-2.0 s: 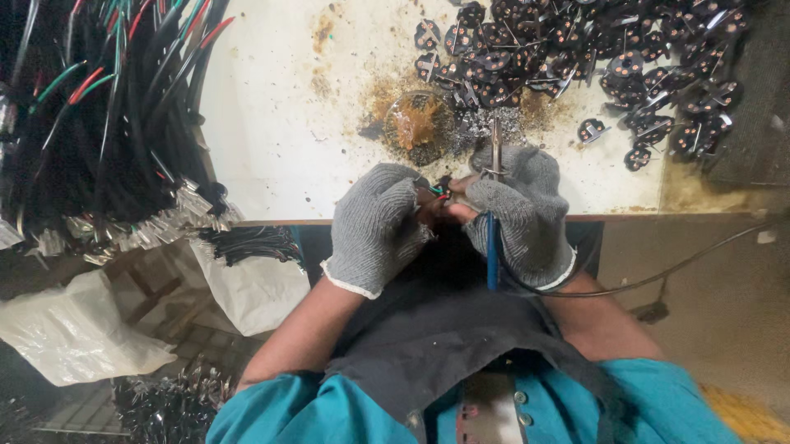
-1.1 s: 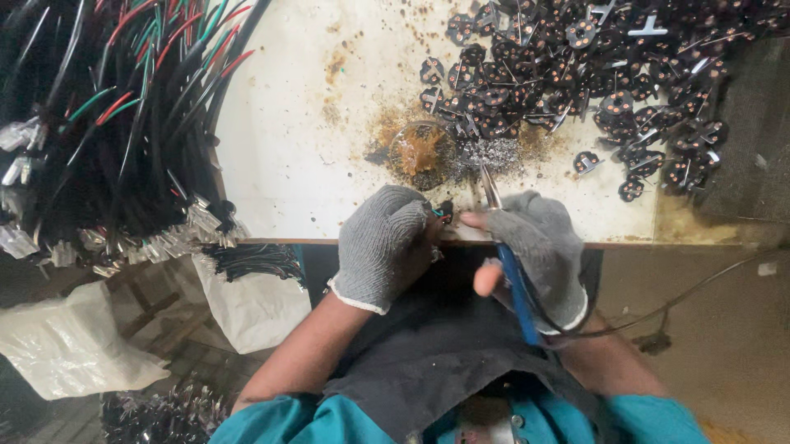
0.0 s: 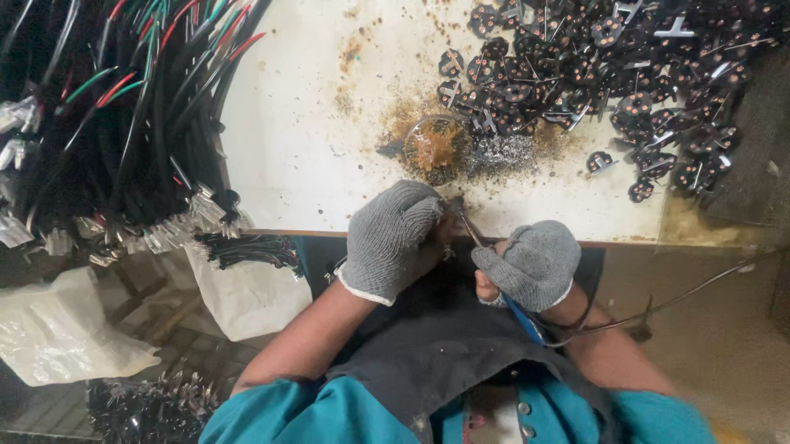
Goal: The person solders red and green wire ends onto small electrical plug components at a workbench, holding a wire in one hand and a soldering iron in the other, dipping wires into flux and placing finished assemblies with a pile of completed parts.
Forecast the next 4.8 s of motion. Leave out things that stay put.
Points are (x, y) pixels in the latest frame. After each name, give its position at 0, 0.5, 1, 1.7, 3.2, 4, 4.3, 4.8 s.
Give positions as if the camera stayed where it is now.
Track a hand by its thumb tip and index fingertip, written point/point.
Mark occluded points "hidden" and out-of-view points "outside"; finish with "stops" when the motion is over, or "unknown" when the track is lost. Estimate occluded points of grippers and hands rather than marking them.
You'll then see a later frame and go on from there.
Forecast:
blue-handled soldering iron: (500, 277) (504, 277) (507, 279) (496, 280) (531, 227) (530, 233) (550, 225) (507, 232)
right hand: (478, 271)/(473, 260) (485, 270)/(483, 257) (485, 280)/(497, 278) (483, 280)/(478, 270) (500, 206)/(494, 213) (480, 218)/(474, 206) (493, 209)/(498, 201) (471, 220)/(464, 208)

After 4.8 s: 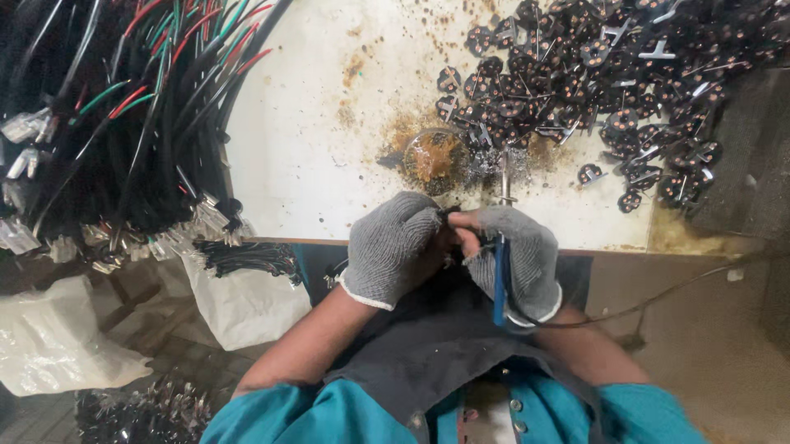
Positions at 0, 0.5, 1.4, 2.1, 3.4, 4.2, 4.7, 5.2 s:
blue-handled soldering iron: (502, 241) (504, 233) (504, 251) (634, 208) (517, 255) (562, 271) (696, 220) (678, 256)
black cable with red and green wires: (444, 227) (405, 244) hidden hidden hidden hidden hidden hidden
small round black plug component: (590, 174) (590, 174) (590, 174) (590, 174) (448, 245) hidden hidden hidden
left hand: (445, 234)/(436, 225) (382, 279)/(379, 254) outside outside (457, 255)/(458, 225) (428, 274)/(456, 252) (441, 259)/(463, 240) (442, 252)/(462, 237)
right hand: (467, 229)/(460, 217) (460, 222)/(460, 211) (448, 245)/(457, 229) (597, 180)/(618, 173) (459, 252)/(462, 242) (485, 279)/(522, 240) (667, 242)/(677, 180) (642, 274)/(640, 213)

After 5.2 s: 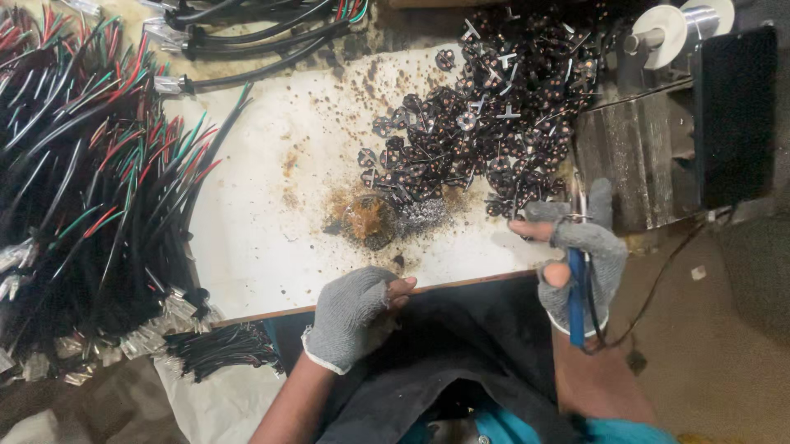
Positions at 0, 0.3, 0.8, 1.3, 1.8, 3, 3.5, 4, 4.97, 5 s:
blue-handled soldering iron: (576, 257) (576, 231) (572, 239) (513, 277) (480, 275) (468, 306) (458, 322) (453, 323) (443, 317) (443, 317)
left hand: (402, 299)/(414, 281) (401, 304)/(417, 284) (407, 310)/(412, 283) (394, 289)/(388, 275) (405, 289)/(405, 282) (394, 292)/(398, 272) (386, 309)/(399, 268) (387, 288)/(394, 268) (391, 287)/(395, 272) (392, 284)/(395, 273)
right hand: (552, 276)/(543, 230) (562, 248)/(546, 208) (564, 241)/(555, 198) (480, 281)/(465, 256) (444, 267)/(433, 263) (436, 327)/(439, 305) (440, 322)/(457, 320) (444, 326)/(456, 323) (451, 314)/(417, 321) (451, 313)/(417, 320)

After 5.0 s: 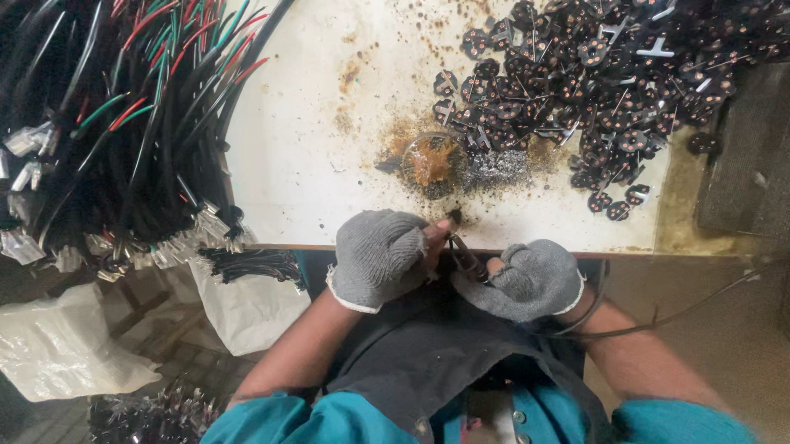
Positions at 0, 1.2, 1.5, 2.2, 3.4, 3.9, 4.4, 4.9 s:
blue-handled soldering iron: (484, 281) (520, 290) (561, 268) (552, 232) (544, 256) (535, 266) (548, 277) (546, 260)
small round black plug component: (449, 234) (444, 229) (431, 238) (456, 224) stops
black cable with red and green wires: hidden hidden hidden hidden (424, 264) (448, 270) (428, 272) (433, 265)
left hand: (437, 237)/(444, 227) (424, 252)/(438, 234) (416, 257)/(425, 238) (443, 256)/(445, 247) (405, 277)/(403, 269) (457, 279)/(455, 254) (454, 281)/(454, 266) (446, 271)/(444, 262)
right hand: (493, 278)/(455, 279) (500, 267)/(506, 258) (514, 275)/(514, 263) (501, 219)/(528, 217) (471, 274)/(480, 243) (474, 274)/(475, 264) (483, 271)/(487, 273) (475, 265)/(481, 255)

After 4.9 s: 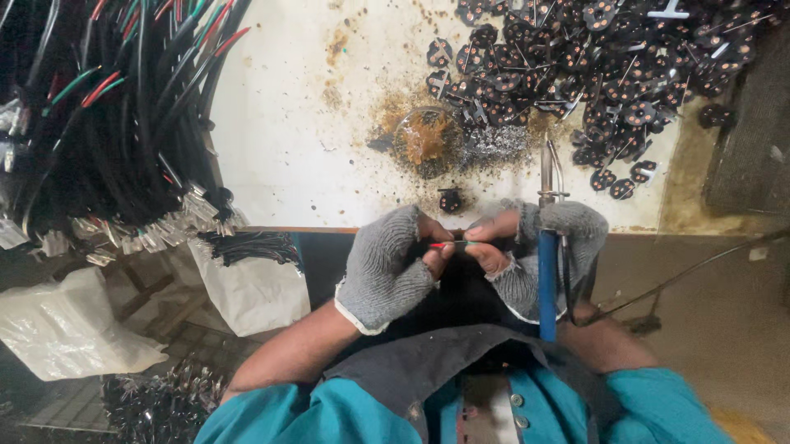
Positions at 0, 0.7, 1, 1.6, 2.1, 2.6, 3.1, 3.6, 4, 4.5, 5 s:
blue-handled soldering iron: (547, 241) (541, 232) (542, 221) (499, 227) (508, 265) (503, 278) (503, 276) (493, 277) (495, 273) (506, 275) (498, 275)
black cable with red and green wires: (430, 247) (430, 242) (358, 184) (370, 172) (424, 219) (430, 218) (431, 217) stops
left hand: (443, 253)/(441, 244) (454, 247)/(436, 242) (388, 183)/(376, 187) (397, 172)/(381, 171) (420, 233)/(429, 214) (428, 229)/(430, 214) (429, 224)/(425, 214) (433, 224)/(428, 214) (433, 229)/(425, 214) stops
right hand: (473, 246)/(480, 236) (471, 242)/(472, 234) (482, 209)/(493, 206) (453, 216)/(472, 226) (475, 290)/(484, 236) (480, 272)/(475, 254) (481, 273)/(476, 250) (481, 285)/(486, 274) (474, 278)/(478, 259) (483, 281)/(487, 265) (485, 277)/(484, 264)

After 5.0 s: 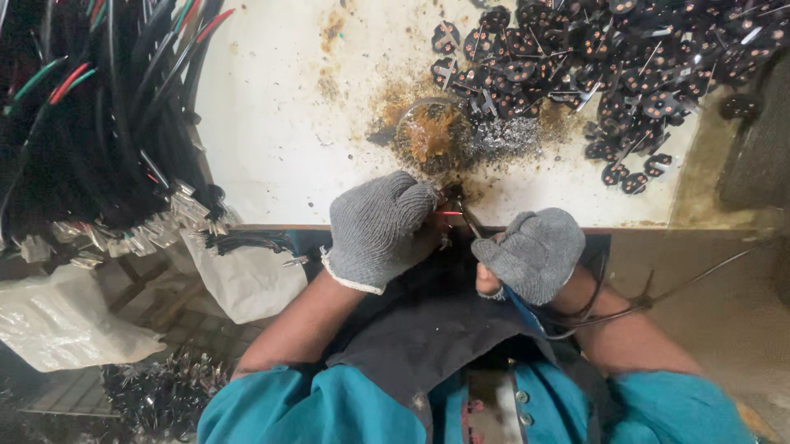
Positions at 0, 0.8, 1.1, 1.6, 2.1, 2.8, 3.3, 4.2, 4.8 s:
blue-handled soldering iron: (500, 268) (508, 269) (506, 265) (511, 265) (541, 242) (525, 213) (532, 212) (525, 229) (534, 242)
black cable with red and green wires: (438, 211) (439, 212) (439, 211) (440, 211) (443, 207) (440, 208) (439, 208) (440, 223) (445, 241)
left hand: (437, 225)/(431, 205) (437, 220)/(428, 207) (440, 218)/(432, 204) (439, 222)/(430, 208) (442, 217)/(434, 199) (438, 213)/(428, 201) (439, 215)/(428, 204) (441, 233)/(438, 218) (447, 250)/(441, 240)
right hand: (486, 269)/(486, 256) (482, 269)/(490, 256) (482, 260)/(489, 246) (485, 259)/(497, 247) (497, 251)/(507, 234) (475, 213)/(470, 197) (479, 210)/(474, 197) (458, 218)/(465, 214) (463, 241)/(470, 234)

